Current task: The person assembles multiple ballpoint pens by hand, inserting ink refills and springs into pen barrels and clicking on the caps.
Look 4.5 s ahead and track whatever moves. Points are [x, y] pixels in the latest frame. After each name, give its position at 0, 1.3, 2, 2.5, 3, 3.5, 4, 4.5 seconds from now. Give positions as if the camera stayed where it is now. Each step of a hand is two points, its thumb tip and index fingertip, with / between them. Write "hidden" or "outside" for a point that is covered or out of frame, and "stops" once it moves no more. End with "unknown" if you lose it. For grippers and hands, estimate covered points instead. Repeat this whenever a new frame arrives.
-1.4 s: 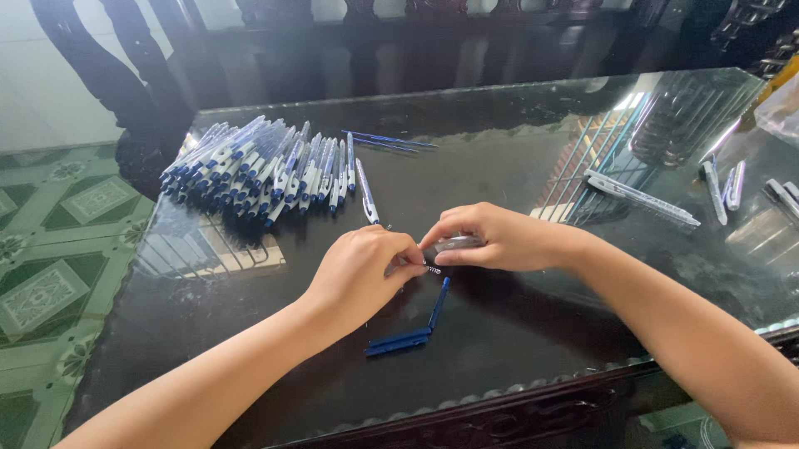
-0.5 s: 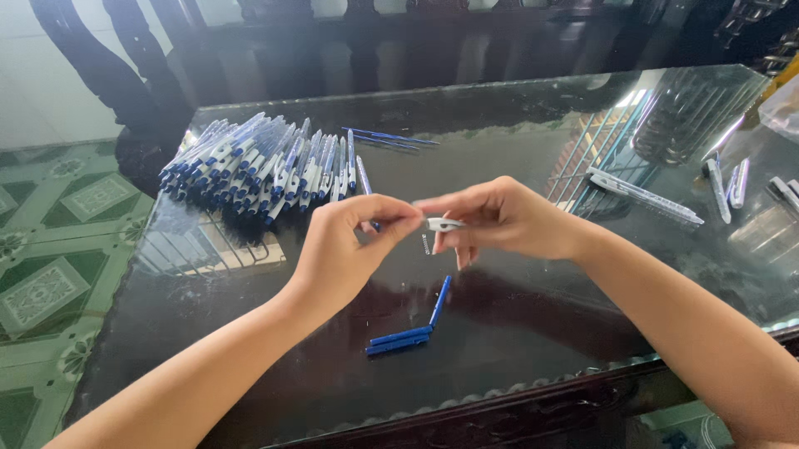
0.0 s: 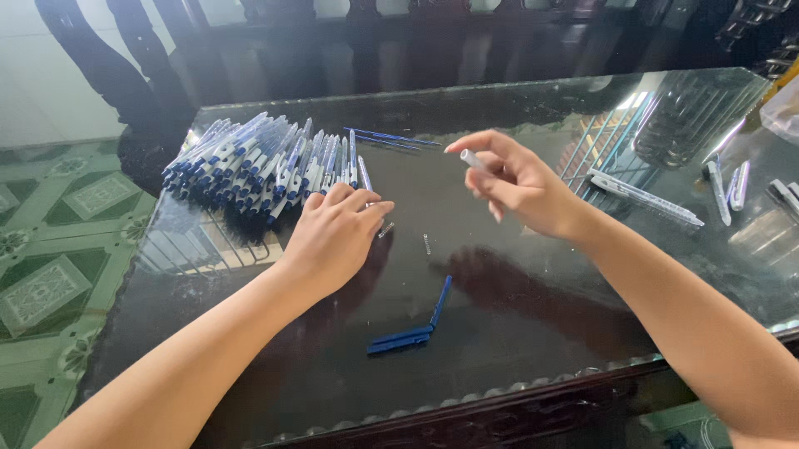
clear and white pen barrel: [487, 171] [447, 207] [450, 206] [449, 210] [460, 197] [470, 186] [494, 182] [492, 183]
blue pen plunger: [442, 301] [442, 301] [442, 301] [442, 301] [446, 295] [422, 291] [387, 204] [386, 204]
blue ink refill: [387, 143] [391, 229] [394, 209] [407, 205] [410, 189] [422, 184] [435, 191] [429, 193]
left hand: [379, 219]/[385, 219] [376, 236]/[370, 245] [356, 214]/[356, 218] [403, 234]/[387, 208] [431, 304]/[416, 301] [431, 300]/[424, 291] [373, 207]/[376, 203] [367, 210]/[370, 214]
right hand: [472, 175]/[450, 150] [423, 217]/[425, 213] [422, 215]/[416, 205] [424, 215]/[410, 201] [434, 195]/[419, 189] [446, 184]/[433, 180] [461, 185]/[445, 190] [455, 187]/[441, 194]

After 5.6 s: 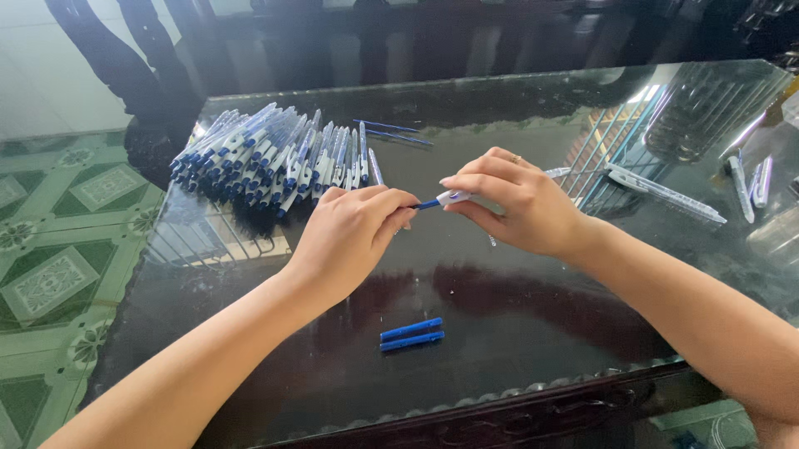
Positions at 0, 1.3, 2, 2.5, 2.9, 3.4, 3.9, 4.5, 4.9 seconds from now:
clear and white pen barrel: [502, 186] [494, 204] [494, 204] [317, 120] hidden hidden hidden hidden hidden
clear and white pen barrel: [665, 191] [665, 191] [665, 191] [665, 191] [665, 191] [665, 191] [638, 185] [620, 179] [509, 205]
small metal spring: [399, 228] [399, 228] [399, 228] [399, 228] [399, 228] [399, 228] [399, 228] [404, 231] [418, 220]
left hand: [409, 213]/[412, 215] [425, 226]/[416, 224] [430, 222]/[424, 250] [296, 137]/[284, 157] [279, 152]/[252, 171] [309, 151]/[276, 157] [381, 210]/[359, 207] [398, 236]/[392, 236] [408, 226]/[399, 225]
right hand: [452, 206]/[442, 186] [450, 218]/[450, 207] [447, 217]/[447, 211] [504, 140]/[511, 83] [539, 133]/[542, 123] [599, 171]/[609, 144] [598, 192]/[612, 175] [579, 188]/[578, 179] [476, 220]/[460, 212]

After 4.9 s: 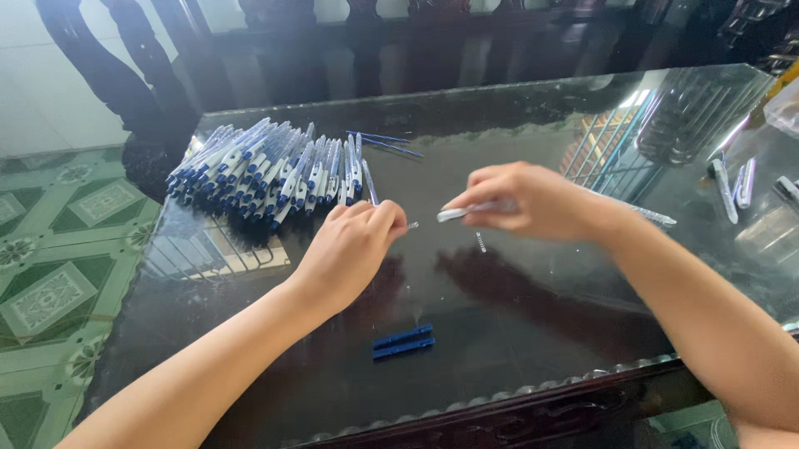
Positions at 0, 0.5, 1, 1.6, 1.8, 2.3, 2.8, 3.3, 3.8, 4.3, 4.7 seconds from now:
clear and white pen barrel: [487, 207] [468, 217] [463, 224] [436, 162] [430, 137] [462, 143] [477, 188] [478, 197] [451, 227] [508, 148] [510, 169]
blue pen plunger: [403, 335] [403, 335] [403, 335] [403, 335] [403, 335] [403, 335] [403, 335] [403, 335] [403, 335] [403, 330] [392, 276]
blue ink refill: [391, 147] [391, 147] [391, 147] [391, 147] [391, 147] [427, 160] [418, 228] [426, 201] [445, 180] [464, 159] [455, 180]
left hand: [401, 232]/[393, 231] [402, 232]/[408, 229] [404, 231]/[407, 229] [379, 194]/[385, 191] [391, 204]/[393, 211] [387, 220]/[388, 210] [419, 252]/[421, 228] [387, 203]/[393, 212] [415, 238]/[400, 225] [410, 328]/[400, 315] [388, 281]/[380, 277]
right hand: [466, 224]/[451, 217] [448, 225]/[435, 219] [440, 231]/[429, 219] [426, 170]/[429, 159] [418, 154]/[426, 148] [466, 159]/[475, 168] [460, 213]/[470, 219] [468, 206]/[438, 188] [451, 237]/[422, 233] [494, 160]/[473, 156] [484, 175]/[466, 180]

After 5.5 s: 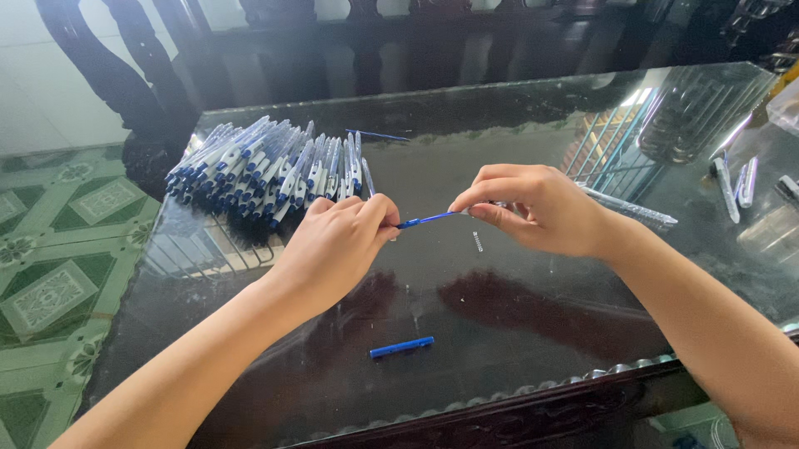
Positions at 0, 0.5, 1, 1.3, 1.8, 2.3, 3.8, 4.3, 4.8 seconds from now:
clear and white pen barrel: [506, 206] [501, 209] [495, 211] [491, 221] [489, 228] [383, 183] hidden hidden hidden
clear and white pen barrel: [624, 207] [624, 207] [624, 207] [624, 207] [624, 207] [624, 207] [558, 181] [403, 148] [449, 178]
blue pen plunger: [399, 226] [419, 227] [416, 225] [414, 235] [419, 245] hidden hidden hidden hidden
blue ink refill: [378, 135] [378, 135] [378, 135] [378, 135] [378, 135] [378, 135] [378, 135] [367, 131] [422, 160]
left hand: [390, 229]/[380, 234] [406, 236]/[403, 231] [404, 235]/[428, 213] [405, 239]/[404, 235] [417, 248]/[411, 241] [346, 188]/[340, 189] [385, 221]/[363, 203] [377, 242]/[365, 234] [382, 245]/[371, 242]
right hand: [472, 205]/[454, 212] [449, 225]/[434, 219] [455, 218]/[453, 209] [448, 224]/[447, 222] [446, 233]/[445, 235] [468, 190]/[467, 146] [538, 178]/[549, 189] [417, 149]/[387, 133] [469, 176]/[442, 172]

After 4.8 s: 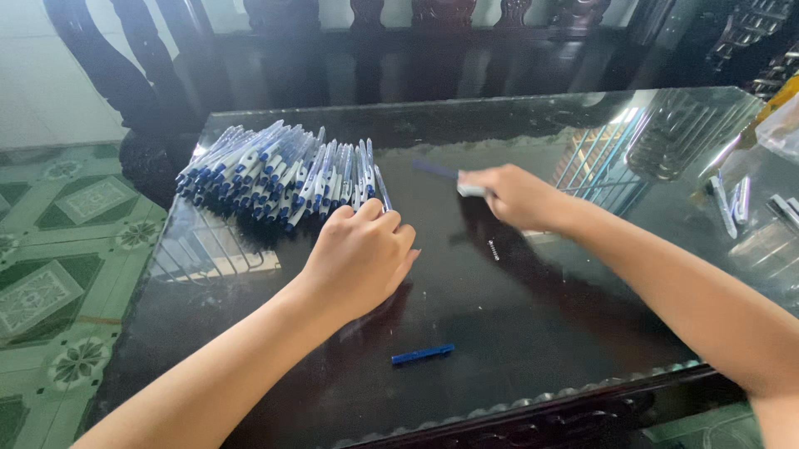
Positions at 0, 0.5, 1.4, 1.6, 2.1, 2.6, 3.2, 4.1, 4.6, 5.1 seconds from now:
clear and white pen barrel: [487, 191] [518, 248] [510, 225] [509, 249] [493, 261] [494, 250] [512, 221] [520, 247] [517, 245] [508, 248]
blue ink refill: [441, 171] [445, 248] [453, 261] [453, 261] [453, 261] [453, 261] [444, 270] [425, 283] [442, 249] [441, 249]
small metal spring: [493, 249] [493, 249] [453, 226] [442, 220] hidden hidden hidden hidden hidden hidden
left hand: [405, 253]/[393, 250] [417, 270]/[418, 250] [450, 243]/[454, 245] [433, 223]/[436, 216] [449, 256]/[456, 255] [457, 254]/[466, 241] [424, 261]/[420, 254] [406, 279]/[389, 270] [407, 251]/[392, 254] [382, 239]/[389, 252]
right hand: [486, 188]/[458, 184] [502, 245]/[474, 240] [463, 246]/[460, 258] [477, 251]/[461, 253] [467, 265]/[472, 267] [476, 242]/[472, 263] [496, 213]/[472, 211] [499, 261]/[492, 261] [490, 259]/[481, 261] [482, 262]/[464, 251]

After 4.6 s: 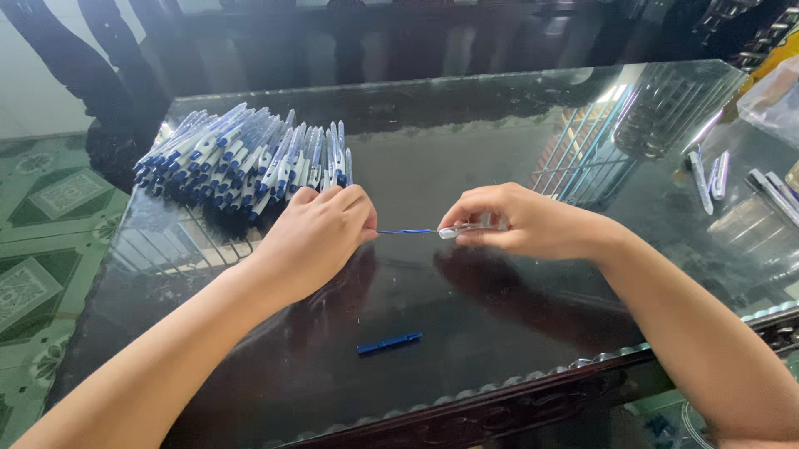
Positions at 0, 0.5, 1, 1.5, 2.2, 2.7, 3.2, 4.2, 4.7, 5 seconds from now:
clear and white pen barrel: [477, 226] [466, 229] [485, 205] [509, 219] [504, 219] [485, 222] stops
blue pen plunger: [390, 342] [390, 342] [390, 342] [400, 253] [398, 246] [415, 234] [405, 251] [408, 239] stops
blue ink refill: [407, 232] [407, 233] [427, 202] [448, 241] [442, 237] hidden hidden hidden hidden hidden
left hand: [371, 235]/[356, 239] [347, 223]/[354, 237] [419, 308]/[388, 271] [393, 256]/[385, 257] [386, 246]/[378, 249] [398, 234]/[398, 236] [409, 264]/[420, 251] [408, 243]/[403, 240] stops
right hand: [453, 241]/[446, 244] [444, 244]/[427, 234] [484, 213]/[441, 205] [487, 229]/[458, 240] [480, 226]/[450, 233] [453, 232]/[427, 226] [446, 238]/[441, 227] [444, 238]/[439, 224] stops

